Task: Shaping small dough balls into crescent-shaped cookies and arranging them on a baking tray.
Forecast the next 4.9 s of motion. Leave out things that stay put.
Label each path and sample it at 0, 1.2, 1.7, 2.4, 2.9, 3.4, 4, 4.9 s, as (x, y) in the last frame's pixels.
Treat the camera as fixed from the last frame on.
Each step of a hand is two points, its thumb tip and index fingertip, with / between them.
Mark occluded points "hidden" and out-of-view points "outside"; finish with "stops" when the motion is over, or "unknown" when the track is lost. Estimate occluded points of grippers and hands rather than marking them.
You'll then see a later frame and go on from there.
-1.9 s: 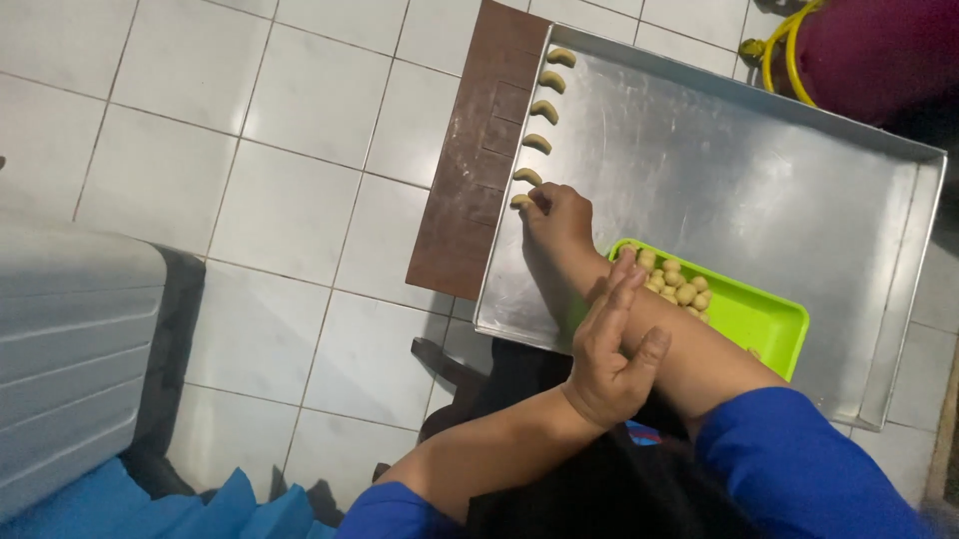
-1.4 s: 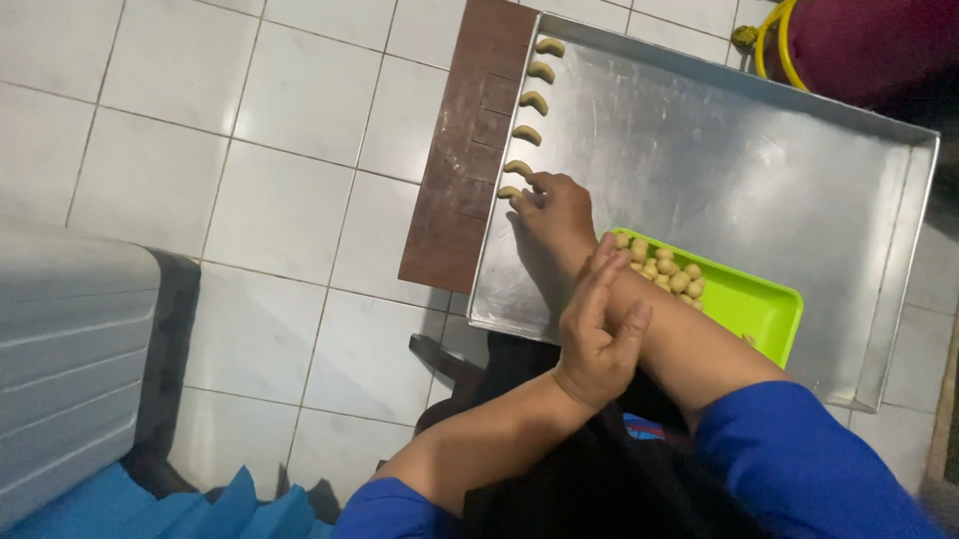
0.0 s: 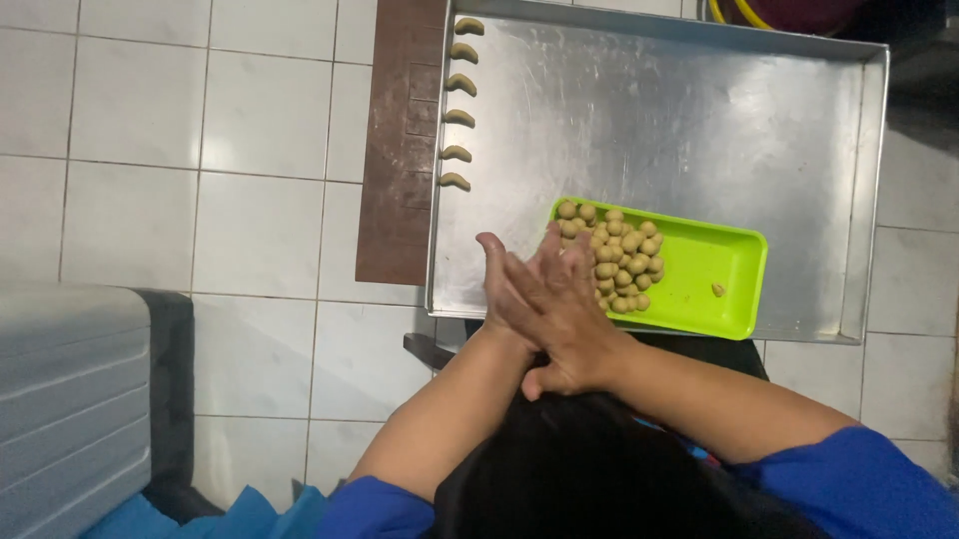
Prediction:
left hand: (515, 226)/(596, 226) (519, 281)/(602, 193) (495, 314)/(582, 211) (502, 390)/(532, 249) (499, 252)/(604, 215) (519, 258)/(592, 220) (503, 261)/(582, 229) (500, 273)/(579, 214)
right hand: (520, 405)/(485, 289) (529, 370)/(560, 238) (516, 421)/(521, 298) (530, 348)/(575, 225) (520, 357)/(573, 228) (562, 280)/(620, 185) (519, 399)/(532, 270) (553, 305)/(611, 193)

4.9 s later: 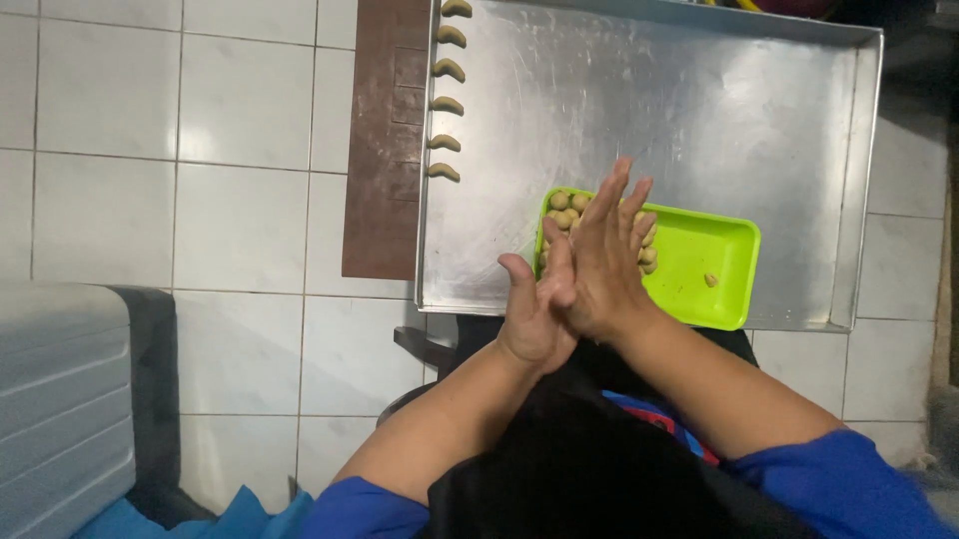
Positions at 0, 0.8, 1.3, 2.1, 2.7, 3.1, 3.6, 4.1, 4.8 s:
small dough piece: hidden (561, 294) (572, 310) (462, 211) (435, 199) stops
left hand: (497, 265)/(577, 203) (475, 237)/(573, 202) (534, 252)/(541, 200) (614, 312)/(605, 258) (579, 280)/(579, 252) (491, 241)/(494, 223) (357, 235)/(375, 221) (425, 217)/(462, 203) (449, 396)/(447, 245)
right hand: (552, 297)/(611, 180) (563, 306)/(582, 244) (574, 309)/(569, 296) (469, 217)/(470, 203) (439, 212)/(443, 192) (526, 213)/(524, 191) (571, 228)/(572, 208) (477, 276)/(478, 255) (473, 344)/(478, 226)

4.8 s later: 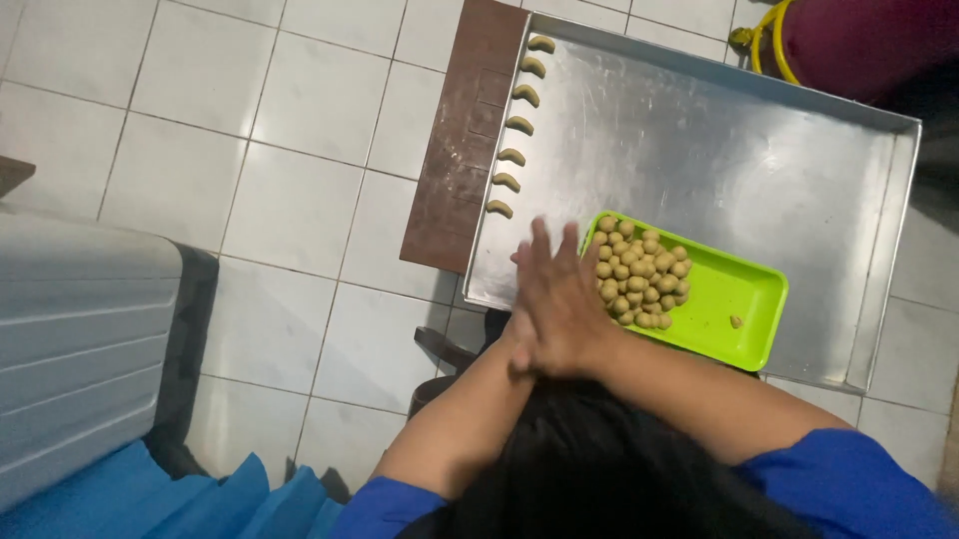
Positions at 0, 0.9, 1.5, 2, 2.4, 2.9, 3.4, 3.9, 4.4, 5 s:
left hand: (504, 368)/(519, 239) (524, 249)/(621, 248) (516, 264)/(591, 253) (529, 254)/(629, 248) (564, 286)/(633, 208) (553, 382)/(582, 248) (521, 268)/(598, 251) (529, 253)/(631, 229) (526, 259)/(632, 252) (510, 252)/(623, 258)
right hand: (524, 331)/(541, 230) (560, 303)/(595, 217) (530, 400)/(539, 279) (563, 313)/(604, 217) (546, 376)/(569, 265) (554, 345)/(592, 242) (539, 402)/(547, 295) (576, 328)/(612, 229) (572, 309)/(611, 220) (601, 339)/(601, 229)

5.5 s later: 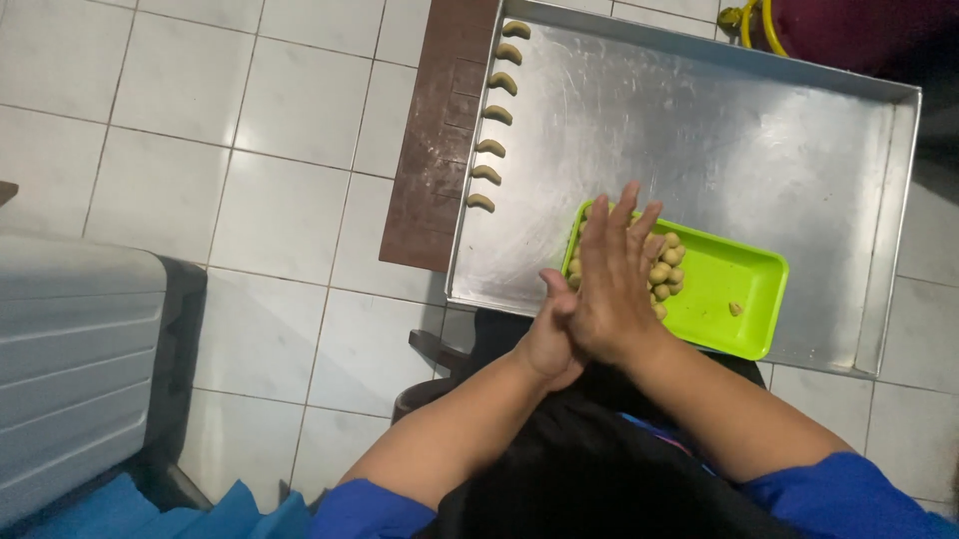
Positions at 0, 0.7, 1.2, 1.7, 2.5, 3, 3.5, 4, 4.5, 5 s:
small dough piece: hidden hidden hidden hidden (572, 316) (578, 318) (587, 309) (504, 243) (474, 230) (473, 229)
left hand: (538, 257)/(629, 244) (507, 264)/(581, 233) (511, 272)/(577, 240) (512, 271)/(586, 237) (505, 231)/(622, 212) (526, 256)/(554, 228) (568, 270)/(565, 231) (393, 214)/(409, 215) (424, 196)/(430, 211) (436, 194)/(447, 206)
right hand: (545, 288)/(598, 201) (565, 296)/(609, 204) (551, 292)/(592, 215) (544, 374)/(571, 256) (574, 318)/(603, 198) (569, 328)/(570, 305) (581, 314)/(582, 300) (508, 251)/(512, 237) (481, 236)/(483, 226) (477, 242)/(481, 221)

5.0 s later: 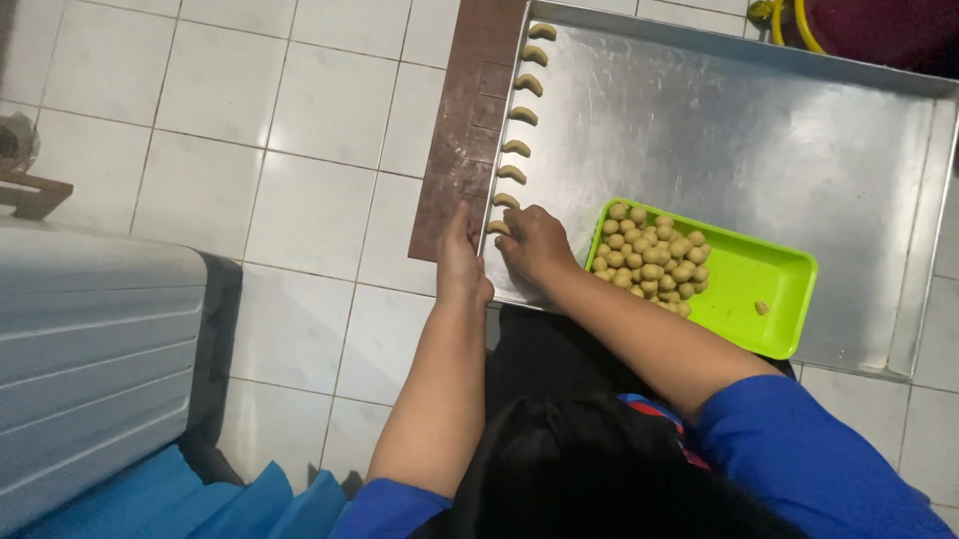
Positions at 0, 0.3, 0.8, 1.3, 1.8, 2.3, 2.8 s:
left hand: (464, 193)/(473, 205) (440, 204)/(453, 205) (456, 199)/(478, 192) (540, 223)/(622, 234) (534, 232)/(633, 225) (527, 242)/(634, 232) (563, 314)/(620, 202)
right hand: (501, 239)/(505, 218) (609, 240)/(613, 225) (645, 256)/(655, 238) (578, 277)/(575, 203) (550, 401)/(544, 284) (569, 328)/(599, 224) (552, 349)/(587, 235)

